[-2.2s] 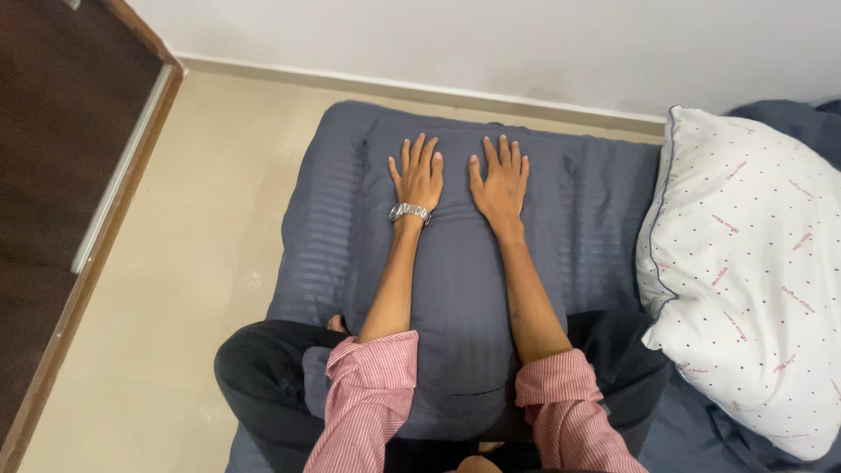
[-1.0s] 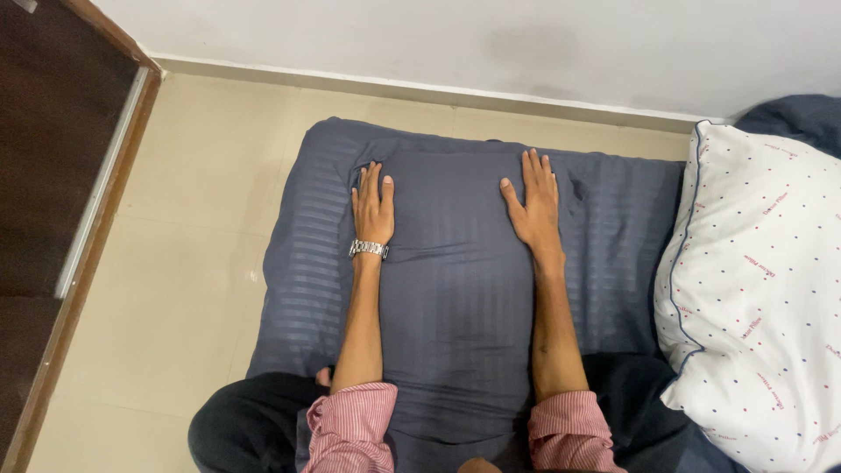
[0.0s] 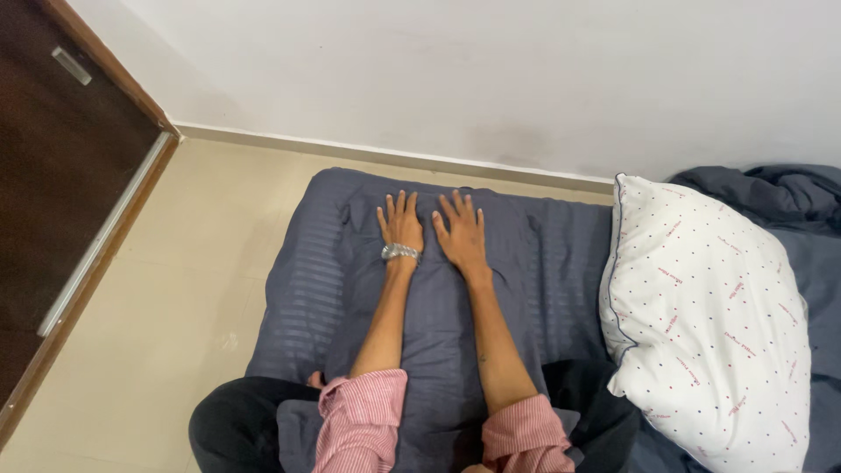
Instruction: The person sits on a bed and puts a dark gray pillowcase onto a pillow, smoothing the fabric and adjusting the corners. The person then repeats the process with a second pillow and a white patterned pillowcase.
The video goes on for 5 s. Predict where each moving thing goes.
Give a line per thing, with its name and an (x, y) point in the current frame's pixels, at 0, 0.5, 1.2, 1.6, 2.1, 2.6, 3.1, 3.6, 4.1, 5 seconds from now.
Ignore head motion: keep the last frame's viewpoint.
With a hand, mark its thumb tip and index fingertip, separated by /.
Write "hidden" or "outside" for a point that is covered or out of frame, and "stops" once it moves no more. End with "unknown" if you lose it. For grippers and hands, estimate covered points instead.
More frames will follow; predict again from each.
dark gray pillow with logo: (436, 322) (434, 319) (451, 338) (450, 337) (439, 334) (443, 286) (439, 264) (437, 257) (435, 290) (455, 352)
left hand: (411, 218)/(407, 193) (420, 208)/(409, 191) (436, 282)/(435, 250) (441, 284)/(439, 253) (375, 296)/(343, 275) (375, 259)/(352, 226) (440, 319)/(430, 272) (441, 315)/(429, 268) (423, 321)/(412, 282) (442, 259)/(431, 228)
right hand: (439, 221)/(445, 200) (435, 217)/(442, 194) (471, 292)/(472, 261) (466, 293)/(468, 260) (519, 301)/(533, 292) (480, 306)/(516, 260) (428, 357)/(455, 277) (424, 342)/(444, 270) (430, 425)/(436, 343) (452, 259)/(474, 215)

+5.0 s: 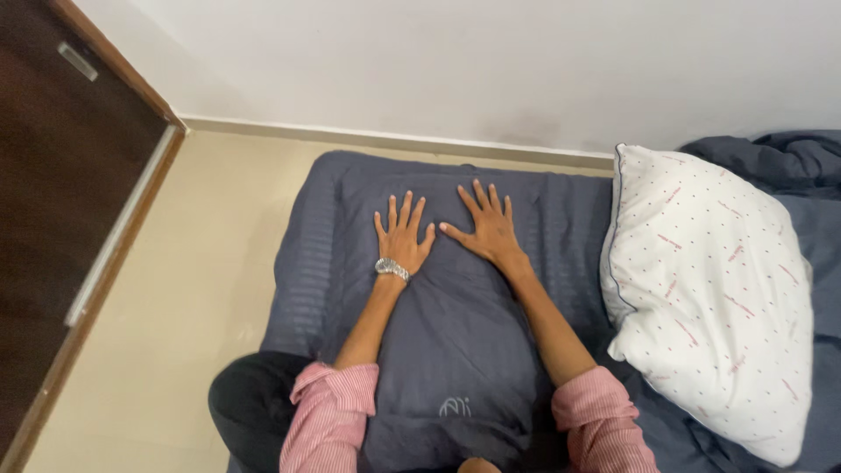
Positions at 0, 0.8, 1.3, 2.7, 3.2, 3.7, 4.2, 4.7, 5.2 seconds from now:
dark gray pillow with logo: (444, 315) (436, 322) (431, 321) (455, 301) (581, 272) (654, 273) stops
white dotted pillow: (712, 300) (712, 300) (712, 300) (720, 275) (735, 216) (762, 102) (428, 227) (411, 260) (420, 299)
left hand: (432, 230)/(421, 200) (417, 232)/(407, 201) (408, 238)/(395, 208) (388, 267)/(376, 248) (509, 219)/(526, 218) (495, 226)/(491, 204) (356, 228)/(341, 214) (352, 235)/(344, 222) (360, 226)/(327, 209)
right hand: (441, 228)/(461, 185) (464, 234)/(489, 204) (429, 236)/(447, 202) (697, 275)/(721, 268) unknown

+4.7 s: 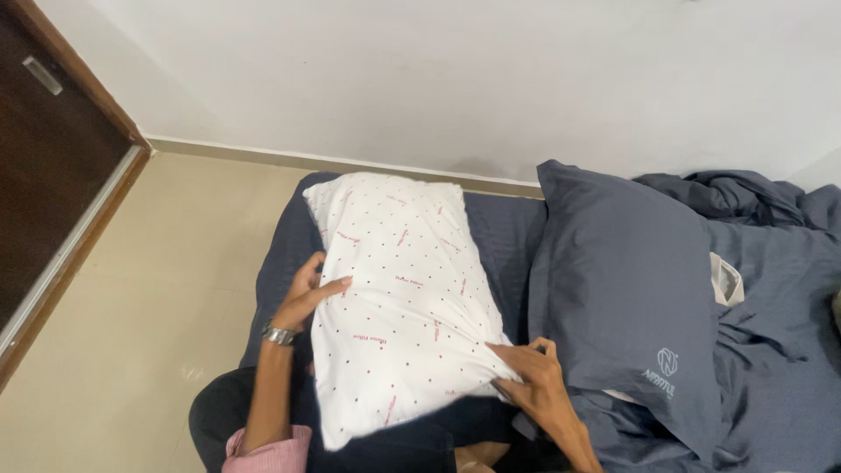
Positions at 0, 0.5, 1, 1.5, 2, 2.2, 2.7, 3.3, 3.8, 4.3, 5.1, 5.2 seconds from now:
white dotted pillow: (401, 305) (407, 343) (408, 349) (403, 349) (407, 343) (409, 339) (408, 346) (408, 347) (399, 353) (408, 356) (405, 367) (405, 367)
loose dark gray pillowcase: (769, 335) (769, 335) (773, 349) (765, 260) (605, 285) (646, 245) (648, 281) stops
light gray pillowcase: (725, 280) (725, 280) (725, 280) (725, 280) (725, 280) (725, 280) (777, 323) (667, 256) (634, 345) (516, 349) (387, 287) (383, 290)
left hand: (346, 281)/(336, 268) (350, 272)/(316, 256) (350, 272)/(320, 257) (346, 273)/(317, 257) (348, 274)/(318, 260) (348, 274)/(320, 260) (352, 273)/(322, 260) (351, 271)/(321, 258) (345, 271)/(313, 257) (344, 285)/(329, 262) (340, 273)/(332, 258) (335, 269)/(328, 247)
right hand: (496, 387)/(493, 347) (740, 365)/(769, 362) (769, 367)/(775, 366) (801, 288)/(798, 278) (654, 283)/(655, 269) (705, 295)/(712, 286) (740, 360)/(771, 361) (530, 314)/(536, 262) (632, 392)/(640, 367) (549, 269)/(564, 252) (454, 301)/(457, 288) (435, 319)/(431, 305)

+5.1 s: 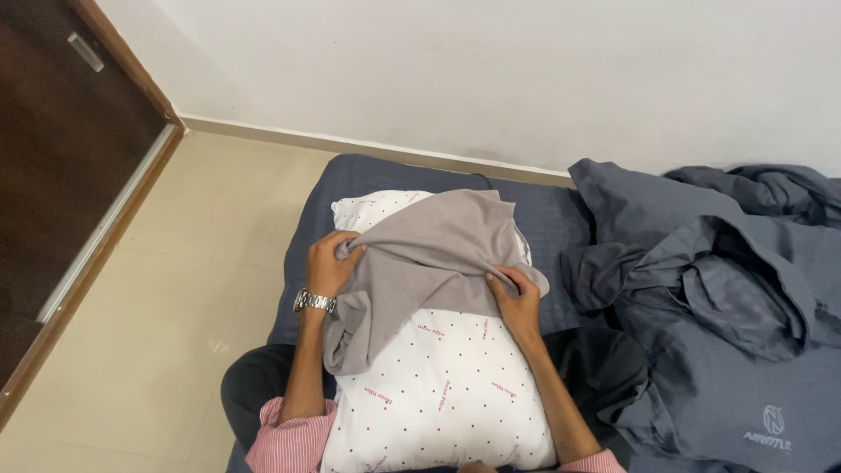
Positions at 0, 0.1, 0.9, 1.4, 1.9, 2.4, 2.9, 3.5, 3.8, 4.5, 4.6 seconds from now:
white dotted pillow: (434, 342) (434, 342) (434, 342) (434, 342) (434, 342) (434, 342) (428, 344) (525, 329) (565, 315) (485, 338) (487, 337)
light gray pillowcase: (427, 263) (422, 267) (398, 263) (401, 189) (433, 176) (425, 196) (420, 196) (423, 196) (414, 200) (386, 174) (386, 176)
left hand: (368, 250)/(359, 234) (363, 246)/(356, 224) (467, 305)/(443, 250) (403, 220)/(367, 153) (355, 230)/(341, 205) (354, 231)/(346, 219) (334, 215)/(331, 213) (349, 232)/(348, 209) (387, 241)/(380, 228) (376, 219)/(371, 228) (378, 221)/(372, 230)
right hand: (483, 282)/(486, 269) (465, 299)/(460, 285) (448, 297)/(449, 267) (470, 193)/(464, 186) (532, 208)/(536, 186) (495, 251)/(508, 236) (472, 277)/(482, 268) (599, 302)/(584, 282) (610, 317)/(602, 294) (499, 286)/(520, 252) (509, 287)/(531, 260)

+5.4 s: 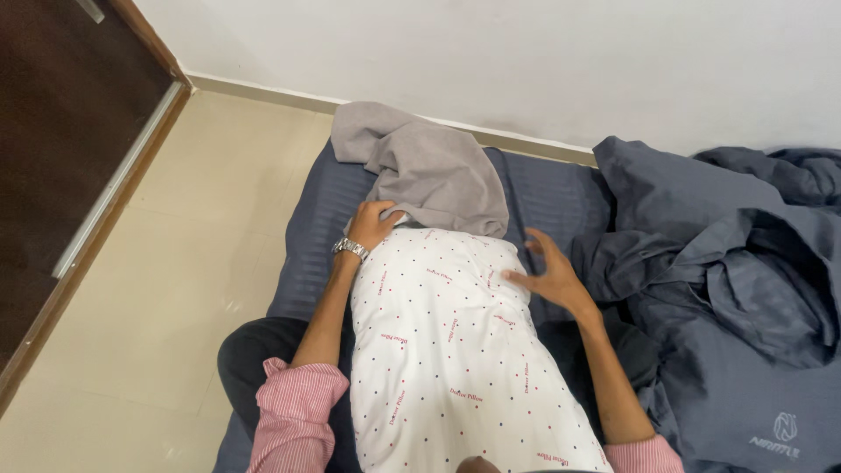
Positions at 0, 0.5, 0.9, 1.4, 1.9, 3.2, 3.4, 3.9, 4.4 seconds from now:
white dotted pillow: (453, 355) (448, 355) (459, 343) (455, 345) (459, 341) (465, 333) (465, 333) (469, 324) (485, 314)
light gray pillowcase: (423, 171) (413, 188) (426, 166) (421, 174) (421, 168) stops
left hand: (402, 212)/(395, 215) (398, 240)/(396, 233) (371, 219)/(367, 200) (360, 238)/(347, 230) (379, 223)/(361, 216) (369, 211)/(356, 208) (371, 216)/(355, 209) (354, 214)/(366, 210) (360, 217)/(355, 215)
right hand: (507, 272)/(525, 238) (467, 269)/(470, 254) (487, 245)/(492, 240) (511, 252)/(505, 244) (487, 251)/(489, 239) (507, 230)/(514, 216) (514, 228)/(512, 216) (502, 241)/(498, 216) (496, 229)/(505, 231)

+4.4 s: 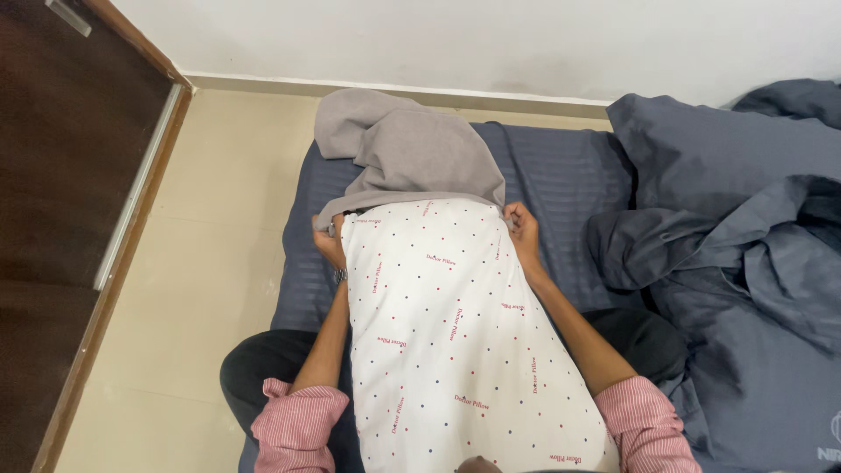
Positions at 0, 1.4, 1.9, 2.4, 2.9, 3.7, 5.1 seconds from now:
left hand: (343, 214)/(338, 211) (365, 218)/(360, 202) (361, 218)/(358, 202) (364, 229)/(353, 212) (377, 226)/(362, 222) (371, 214)/(369, 202) (364, 208)/(357, 198)
right hand: (493, 218)/(504, 220) (513, 203)/(515, 191) (512, 204)/(511, 191) (520, 212)/(517, 200) (507, 219)/(513, 203) (525, 212)/(523, 196) (510, 223)/(505, 206)

